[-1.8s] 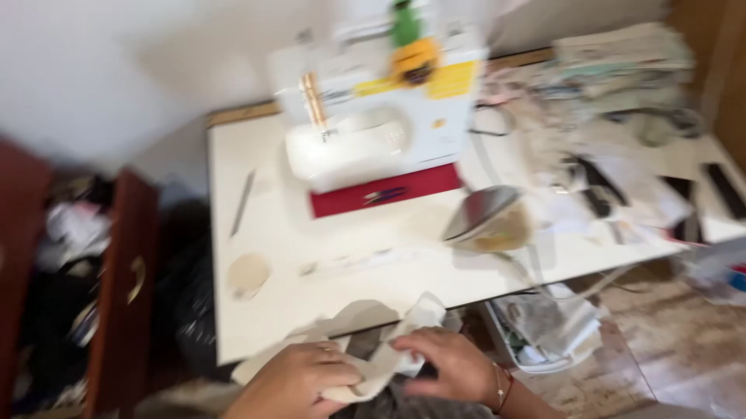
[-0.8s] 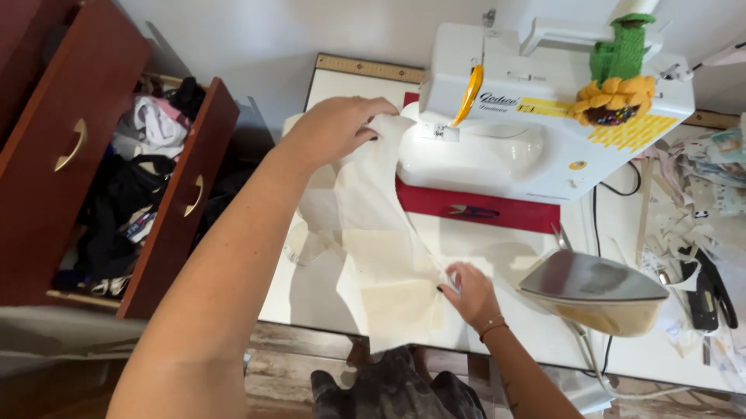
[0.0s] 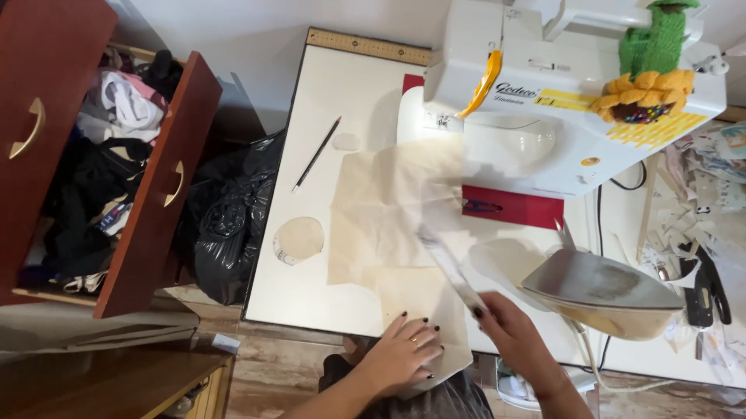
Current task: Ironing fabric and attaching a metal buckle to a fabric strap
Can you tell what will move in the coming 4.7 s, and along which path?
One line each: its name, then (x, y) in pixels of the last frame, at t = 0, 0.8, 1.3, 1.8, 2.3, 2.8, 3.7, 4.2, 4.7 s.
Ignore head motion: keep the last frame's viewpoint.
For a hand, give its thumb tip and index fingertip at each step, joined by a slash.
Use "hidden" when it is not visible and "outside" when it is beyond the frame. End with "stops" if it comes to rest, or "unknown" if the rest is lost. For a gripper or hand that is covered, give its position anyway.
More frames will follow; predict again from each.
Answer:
beige pressing cloth: (399, 258) (400, 236) (417, 251) (412, 253) (411, 257) (410, 294) (416, 295) stops
white patterned fabric strap: (451, 274) (381, 259) (412, 269) (353, 243) stops
left hand: (429, 375)/(439, 349) (395, 342)/(397, 335) (389, 262)/(382, 259) (372, 240)/(372, 228) (366, 208)/(366, 200) (347, 282)/(356, 281) (413, 290)/(419, 261) (395, 275)/(389, 241) (419, 266)/(423, 240)
right hand: (480, 312)/(469, 308) (418, 262)/(417, 247) (405, 354)/(401, 323) (451, 276)/(458, 259) (479, 213)/(480, 204) (487, 323)/(480, 322) (417, 297)/(424, 262) (432, 297)/(452, 261) (415, 285)/(424, 255)

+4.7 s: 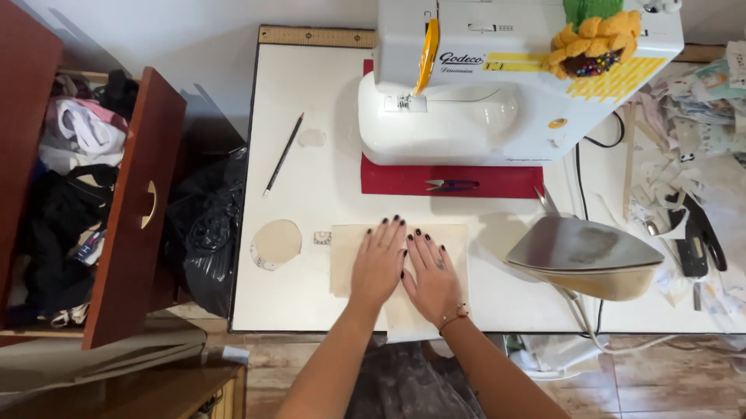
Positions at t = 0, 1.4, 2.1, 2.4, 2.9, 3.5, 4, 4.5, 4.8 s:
cream clothes iron: (586, 256) (522, 248) (412, 253) (408, 250) (405, 247) (411, 244) (412, 244) (407, 247) (404, 245)
left hand: (404, 250)/(405, 224) (364, 252)/(367, 229) (351, 258)/(352, 228) (351, 259)/(347, 228) (351, 260)/(350, 227) (352, 259)/(350, 227) (351, 259)/(350, 226) (351, 260)/(349, 226) (350, 260)/(330, 212)
right hand: (403, 270)/(408, 239) (555, 267)/(559, 242) (409, 252)/(401, 227) (414, 250)/(400, 233) (415, 249)/(397, 229) (414, 243)/(403, 219) (420, 245)/(403, 225) (416, 254)/(402, 237) (419, 247)/(395, 230)

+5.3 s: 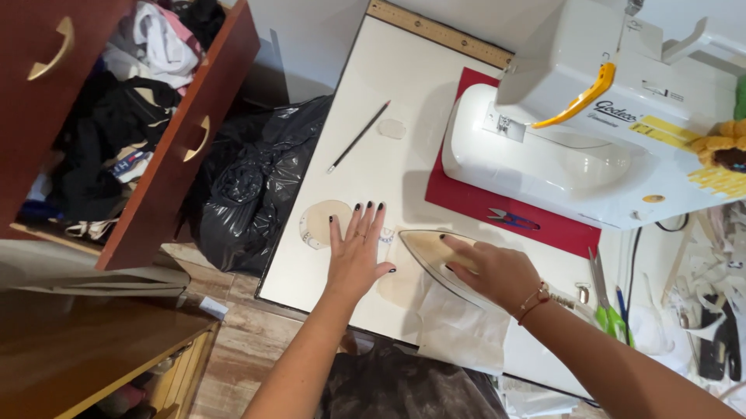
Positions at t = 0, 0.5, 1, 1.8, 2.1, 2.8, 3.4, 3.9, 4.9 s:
cream clothes iron: (458, 264) (450, 268) (444, 264) (445, 264) (454, 254) (468, 276) (450, 266) (441, 261) (449, 263)
left hand: (393, 266)/(382, 207) (392, 272)/(378, 212) (400, 311)/(403, 292) (404, 318)/(401, 295) (402, 317)/(401, 294) (449, 340)/(449, 326) (450, 343)/(449, 326) (441, 314)/(438, 307) (427, 310)/(429, 301)
right hand: (454, 265)/(444, 241) (446, 274)/(432, 247) (441, 262)/(437, 232) (439, 262)/(435, 232) (450, 244)/(450, 215) (461, 281)/(461, 250) (446, 273)/(449, 244) (436, 267)/(437, 237) (443, 271)/(446, 245)

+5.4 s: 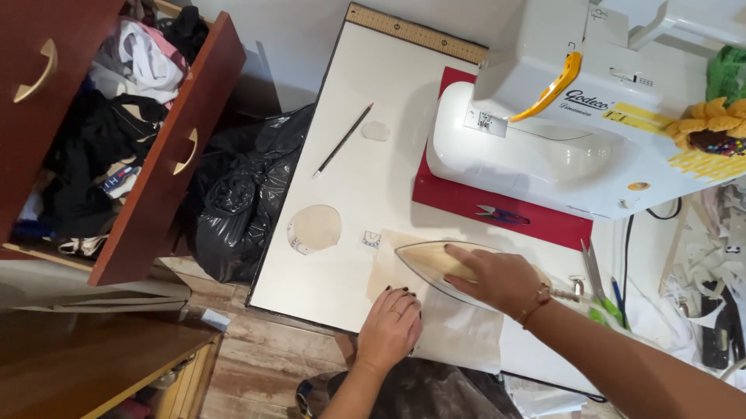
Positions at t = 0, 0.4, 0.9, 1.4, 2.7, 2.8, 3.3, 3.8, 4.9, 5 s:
beige pressing cloth: (437, 305) (437, 305) (437, 305) (437, 305) (437, 305) (437, 305) (442, 306) (480, 293) (456, 258) (456, 258)
white patterned fabric strap: (371, 239) (371, 239) (371, 239) (371, 239) (371, 239) (371, 239) (371, 239) (371, 239) (433, 261) (430, 262)
cream clothes iron: (452, 271) (446, 265) (466, 277) (456, 268) (634, 315) (634, 316) (619, 328) (625, 333) (663, 344) (663, 344)
left hand: (416, 312)/(419, 306) (412, 312)/(417, 309) (415, 313)/(418, 314) (412, 311)/(417, 310) (472, 321)/(481, 284) (456, 344)/(472, 323) (453, 304)/(451, 304) (508, 203)/(503, 209) (415, 302)/(424, 290) (426, 299)/(433, 292)
right hand: (448, 279)/(449, 251) (426, 268)/(430, 239) (455, 283)/(456, 254) (438, 269)/(439, 236) (617, 341)/(648, 326) (616, 343)/(650, 328) (603, 348)/(622, 340) (588, 352)/(603, 346) (482, 303)/(491, 282) (476, 304)/(483, 292)

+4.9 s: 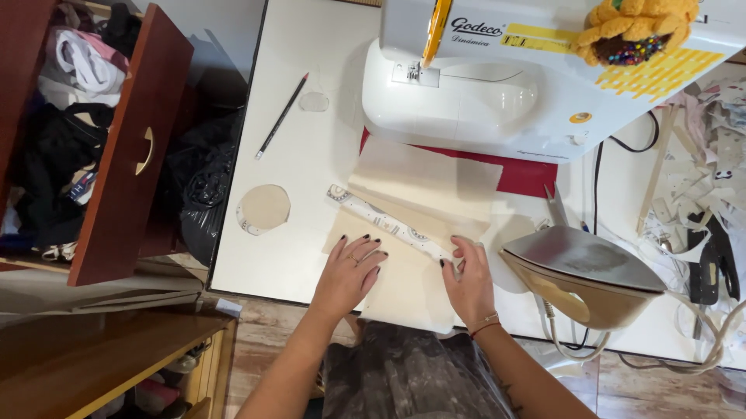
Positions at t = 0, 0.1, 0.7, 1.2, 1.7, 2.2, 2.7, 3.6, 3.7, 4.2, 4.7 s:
white patterned fabric strap: (390, 226) (389, 227) (426, 284) (366, 319) (364, 338) (374, 331) (396, 292) (366, 307) (369, 301) (361, 256) (346, 251)
left hand: (376, 268)/(384, 256) (385, 264)/(392, 256) (417, 259)/(424, 263) (376, 297)/(372, 289) (369, 311)/(372, 313) (389, 310)/(375, 314) (392, 272)/(406, 265) (380, 313)/(377, 316) (360, 320)/(358, 320) (281, 278)/(291, 261) (226, 244)/(229, 227)
right hand: (446, 263)/(453, 241) (441, 264)/(448, 251) (437, 289)/(448, 282) (384, 327)/(390, 311) (397, 327)/(395, 314) (406, 316)/(405, 313) (436, 266)/(437, 262) (485, 220)/(478, 220) (484, 216)/(478, 217) (506, 217)/(497, 223) (495, 251)/(486, 249)

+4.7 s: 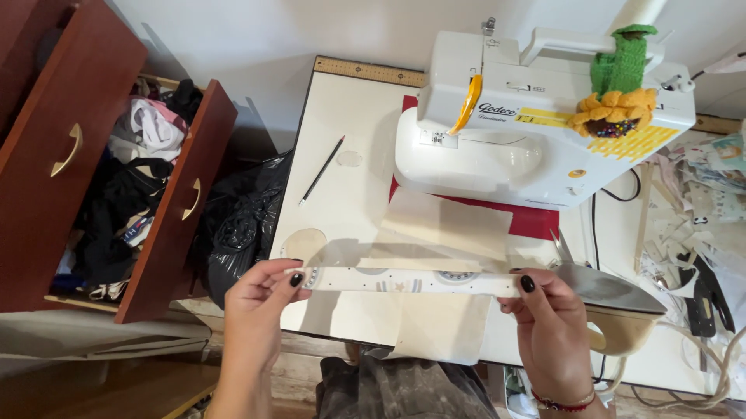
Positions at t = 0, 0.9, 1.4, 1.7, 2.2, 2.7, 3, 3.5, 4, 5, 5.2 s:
beige pressing cloth: (443, 262) (443, 262) (443, 262) (437, 259) (427, 248) (428, 281) (421, 287) stops
white patterned fabric strap: (410, 280) (418, 276) (430, 267) (426, 264) (406, 268) (347, 257) stops
cream clothes iron: (612, 308) (612, 308) (612, 308) (612, 308) (612, 308) (612, 308) (612, 308) (612, 308) (612, 308) (577, 301) (460, 280)
left hand: (299, 277)/(301, 263) (354, 259)/(355, 255) (377, 237)/(376, 230) (401, 217)/(383, 201) (371, 224)/(375, 204) (367, 274)/(380, 275) (360, 302)/(373, 300) (410, 300)/(416, 269) (411, 296)/(421, 264) (374, 276)/(380, 250) (371, 302)/(371, 299)
right hand: (526, 283)/(519, 282) (478, 299)/(472, 298) (478, 297)/(478, 293) (470, 292)/(470, 287) (457, 287)/(460, 278) (476, 286)/(474, 281) (496, 314)/(487, 307) (414, 289)/(418, 266) (410, 283)/(426, 255) (587, 322)/(609, 327) (483, 303)/(484, 265)

